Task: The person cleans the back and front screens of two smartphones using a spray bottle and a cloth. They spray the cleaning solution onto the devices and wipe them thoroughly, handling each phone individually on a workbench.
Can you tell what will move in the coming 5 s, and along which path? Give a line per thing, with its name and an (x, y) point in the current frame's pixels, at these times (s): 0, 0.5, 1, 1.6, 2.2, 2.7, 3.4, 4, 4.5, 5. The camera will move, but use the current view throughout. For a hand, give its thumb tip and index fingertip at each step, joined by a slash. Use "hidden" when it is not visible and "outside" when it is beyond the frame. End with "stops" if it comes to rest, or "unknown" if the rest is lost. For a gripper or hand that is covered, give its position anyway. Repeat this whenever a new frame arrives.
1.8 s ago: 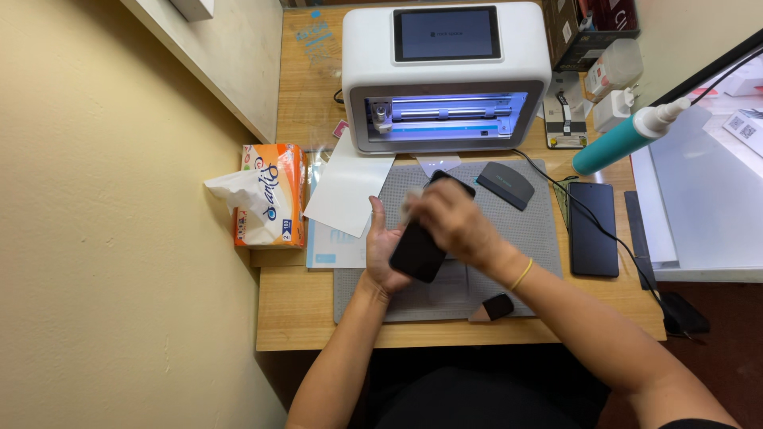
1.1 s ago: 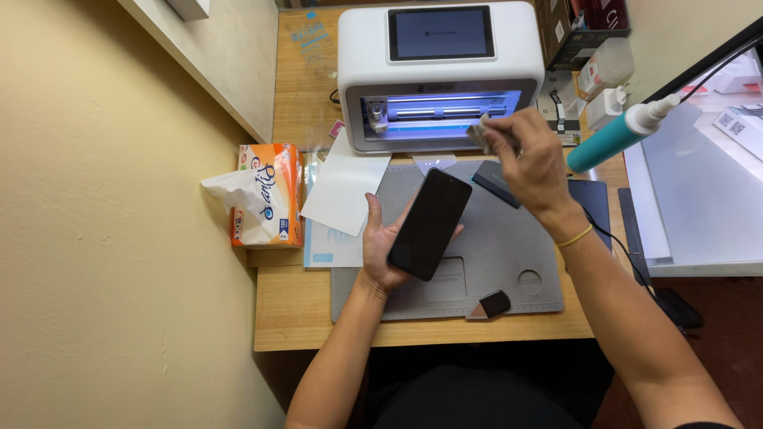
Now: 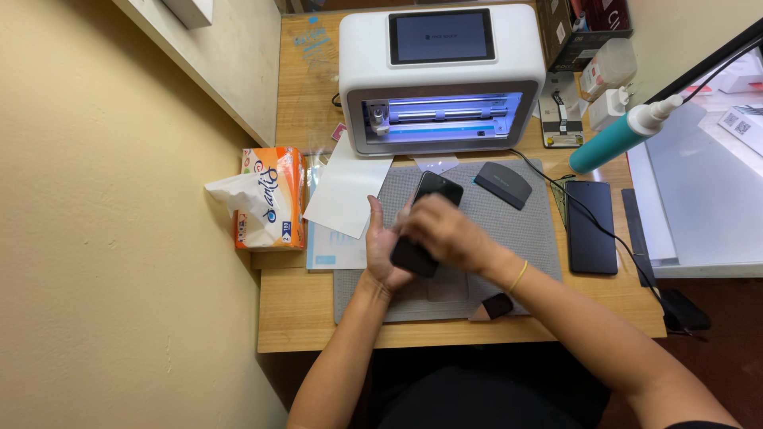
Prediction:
crumpled wiping cloth: (403, 218) (436, 187) (404, 254) (438, 189) (451, 293) (432, 211) (449, 184) (421, 204) (391, 253) (412, 204)
left hand: (370, 202)/(426, 190) (365, 203)/(424, 187) (361, 200)/(420, 183) (401, 205)/(422, 189) (398, 193)/(421, 183) (399, 207)/(417, 192) (407, 204)/(425, 190) (396, 208)/(418, 193) (366, 208)/(418, 193) (371, 205)/(424, 194)
right hand: (398, 238)/(407, 233) (434, 204)/(439, 202) (408, 270)/(411, 266) (439, 203)/(443, 199) (439, 276)/(420, 257) (432, 228)/(429, 225) (451, 192)/(449, 184) (425, 213)/(419, 210) (394, 263)/(390, 261) (414, 213)/(414, 213)

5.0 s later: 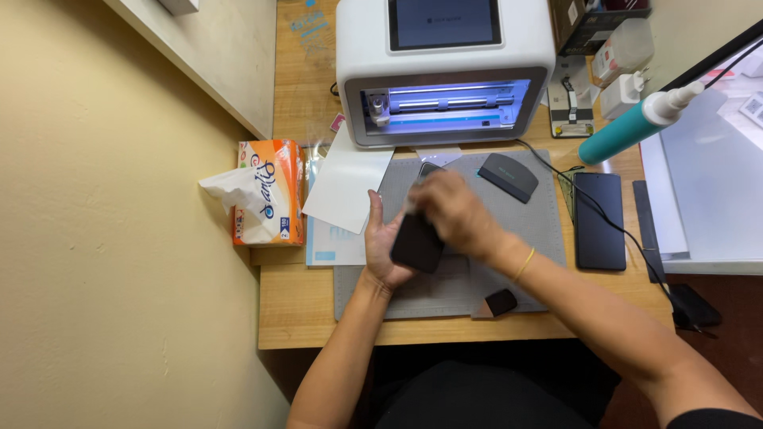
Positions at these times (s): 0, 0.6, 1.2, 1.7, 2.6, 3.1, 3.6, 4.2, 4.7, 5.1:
black smartphone: (424, 222) (425, 219) (426, 220) (428, 206) (419, 211) (418, 215) (419, 213) (433, 207) (425, 207) (420, 226)
crumpled wiping cloth: (414, 199) (426, 178) (424, 177) (390, 246) (420, 252) (436, 209) (438, 216) (398, 252) (388, 252) (406, 208)
left hand: (372, 200)/(427, 188) (366, 198)/(427, 181) (367, 197)/(428, 185) (361, 197)/(427, 181) (400, 203)/(420, 185) (401, 205)/(422, 193) (400, 204)/(416, 188) (372, 202)/(426, 186) (361, 209)/(416, 192) (359, 203)/(422, 194)
right hand: (416, 209)/(416, 209) (428, 189)/(431, 184) (428, 181)/(431, 177) (391, 262)/(391, 260) (424, 265)/(420, 260) (437, 220)/(436, 216) (441, 227)/(439, 222) (402, 260)/(397, 257) (387, 268)/(386, 263) (405, 212)/(409, 212)

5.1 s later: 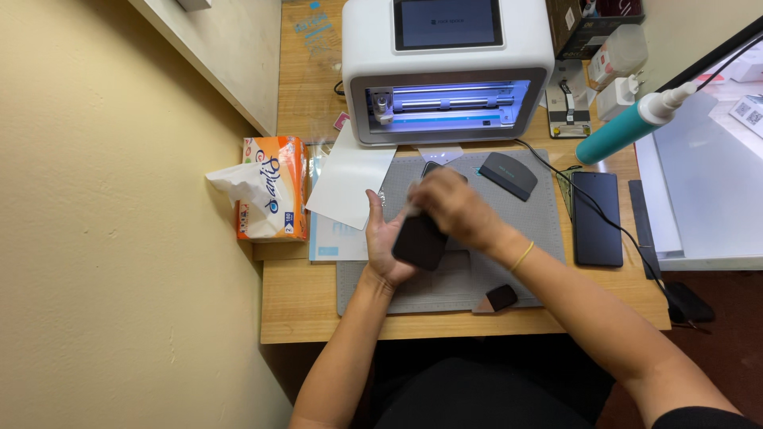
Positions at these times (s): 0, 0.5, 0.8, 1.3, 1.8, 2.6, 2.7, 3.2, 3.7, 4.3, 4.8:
black smartphone: (426, 220) (426, 213) (426, 213) (424, 206) (423, 207) (421, 211) (422, 205) (428, 218) (426, 219) (423, 206) (423, 213)
crumpled wiping cloth: (412, 203) (421, 209) (434, 190) (418, 237) (439, 189) (426, 183) (400, 242) (423, 166) (433, 165) (392, 232) (439, 176)
left hand: (366, 198)/(428, 189) (368, 196)/(425, 180) (370, 195)/(425, 182) (382, 191)/(423, 180) (406, 199)/(428, 193) (402, 200)/(425, 193) (399, 198)/(429, 194) (403, 201)/(432, 189) (388, 198)/(430, 185) (365, 206)/(411, 191) (400, 197)/(427, 181)
right hand: (411, 206)/(415, 206) (416, 218)/(423, 218) (435, 190)/(438, 187) (416, 254)/(414, 246) (438, 201)/(441, 197) (436, 203)/(431, 199) (418, 262)/(405, 259) (433, 181)/(429, 175) (431, 180)/(425, 172) (407, 251)/(399, 247) (454, 195)/(445, 192)

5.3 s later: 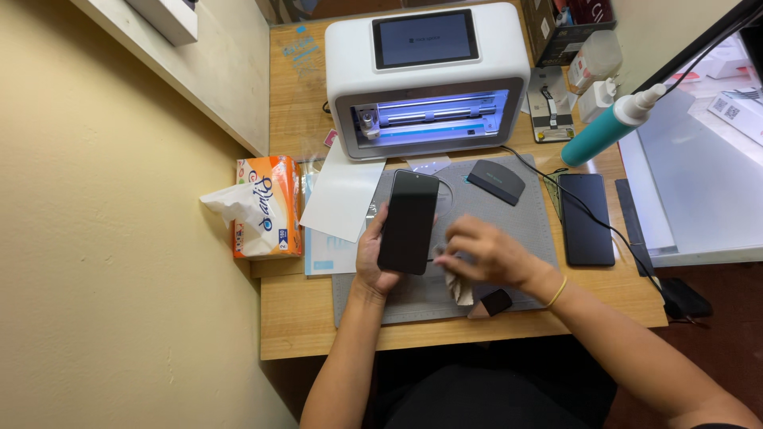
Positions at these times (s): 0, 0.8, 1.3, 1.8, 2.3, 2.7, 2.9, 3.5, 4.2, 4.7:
black smartphone: (409, 222) (420, 230) (411, 226) (421, 242) (413, 226) (410, 220) (410, 227) (392, 214) stops
smartphone with carbon-pattern back: (587, 219) (587, 219) (587, 219) (587, 219) (587, 219) (588, 217) (588, 220) (547, 240) (437, 233) (430, 226)
crumpled wiping cloth: (459, 284) (465, 282) (466, 260) (429, 208) (465, 186) (465, 192) stops
teal spray bottle: (608, 129) (608, 129) (608, 129) (608, 129) (608, 129) (608, 129) (608, 129) (608, 129) (608, 129) (535, 238)
left hand: (389, 209)/(412, 201) (401, 217)/(420, 202) (394, 214)/(410, 197) (408, 218)/(424, 195) (389, 212)/(397, 187) (381, 210)/(380, 199) (387, 215)/(369, 200) (439, 243)/(427, 215) (413, 228)/(448, 213) (409, 216)/(446, 206)
right hand: (440, 264)/(450, 262) (436, 197)/(437, 181) (462, 255)/(463, 242) (418, 195)/(429, 196) (464, 203)/(466, 192) (567, 248)/(606, 231) (562, 248)/(606, 231) (577, 258)/(554, 243) (577, 134)/(692, 98) (514, 238)/(536, 159)

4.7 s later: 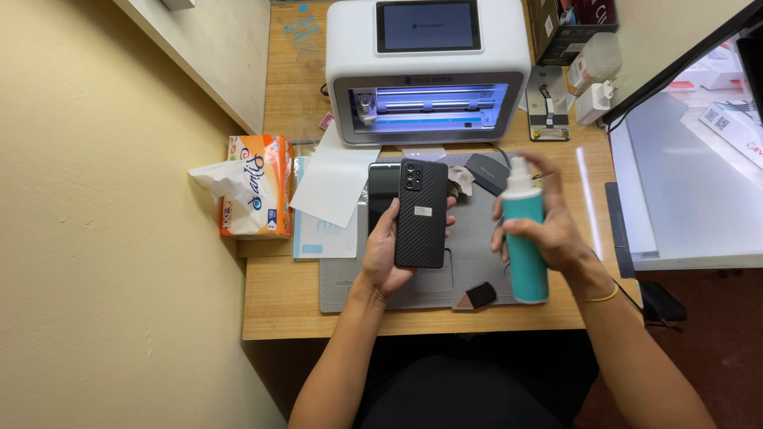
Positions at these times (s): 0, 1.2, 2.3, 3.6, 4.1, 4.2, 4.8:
smartphone with carbon-pattern back: (422, 214) (425, 218) (412, 223) (418, 231) (415, 222) (414, 219) (423, 232)
crumpled wiping cloth: (460, 180) (460, 180) (403, 191) (394, 207) (406, 215) (389, 266) (401, 170)
teal spray bottle: (525, 232) (617, 163) (611, 160) stops
left hand: (402, 204)/(439, 196) (401, 211)/(440, 206) (366, 200)/(412, 190) (370, 214)/(415, 201) (393, 210)/(404, 185) (394, 210)/(405, 184) (406, 219)/(417, 192)
right hand: (505, 231)/(531, 154) (600, 150)/(647, 142) (408, 254)/(404, 201) (418, 219)/(407, 216) (421, 235)/(407, 234) (415, 273)/(400, 276) (418, 185)/(416, 182)

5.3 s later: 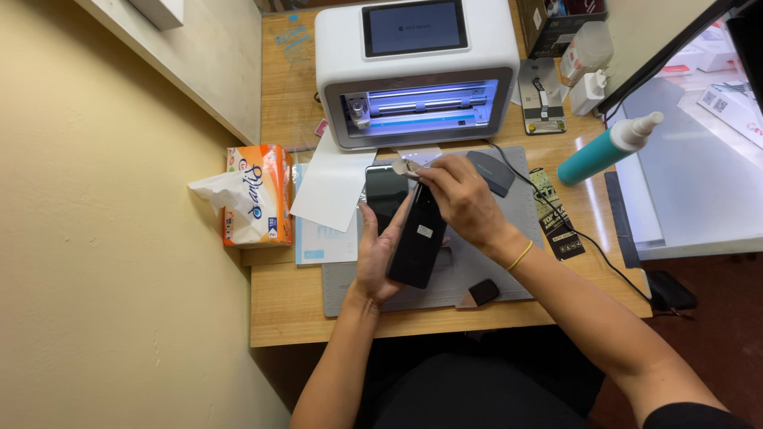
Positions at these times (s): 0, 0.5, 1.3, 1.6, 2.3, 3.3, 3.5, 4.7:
smartphone with carbon-pattern back: (422, 235) (413, 225) (405, 213) (396, 211) (422, 212) (435, 219) (437, 218) (417, 207)
crumpled wiping cloth: (405, 168) (405, 205) (400, 224) (447, 235) (468, 230) stops
teal spray bottle: (606, 150) (606, 150) (606, 150) (606, 150) (609, 155) (498, 233) (498, 235) (612, 162)
left hand: (358, 210)/(420, 194) (389, 213)/(400, 187) (385, 209)/(391, 179) (367, 202)/(387, 177) (418, 206)/(419, 188) (415, 201)/(433, 184) (417, 203)/(437, 187) (392, 192)/(438, 181)
right hand: (425, 184)/(422, 179) (418, 220)/(407, 219) (422, 237)/(411, 236) (462, 245)/(452, 238) (599, 157)/(677, 107) (483, 242)/(460, 186) (482, 247)/(454, 191) (595, 152)/(643, 133)

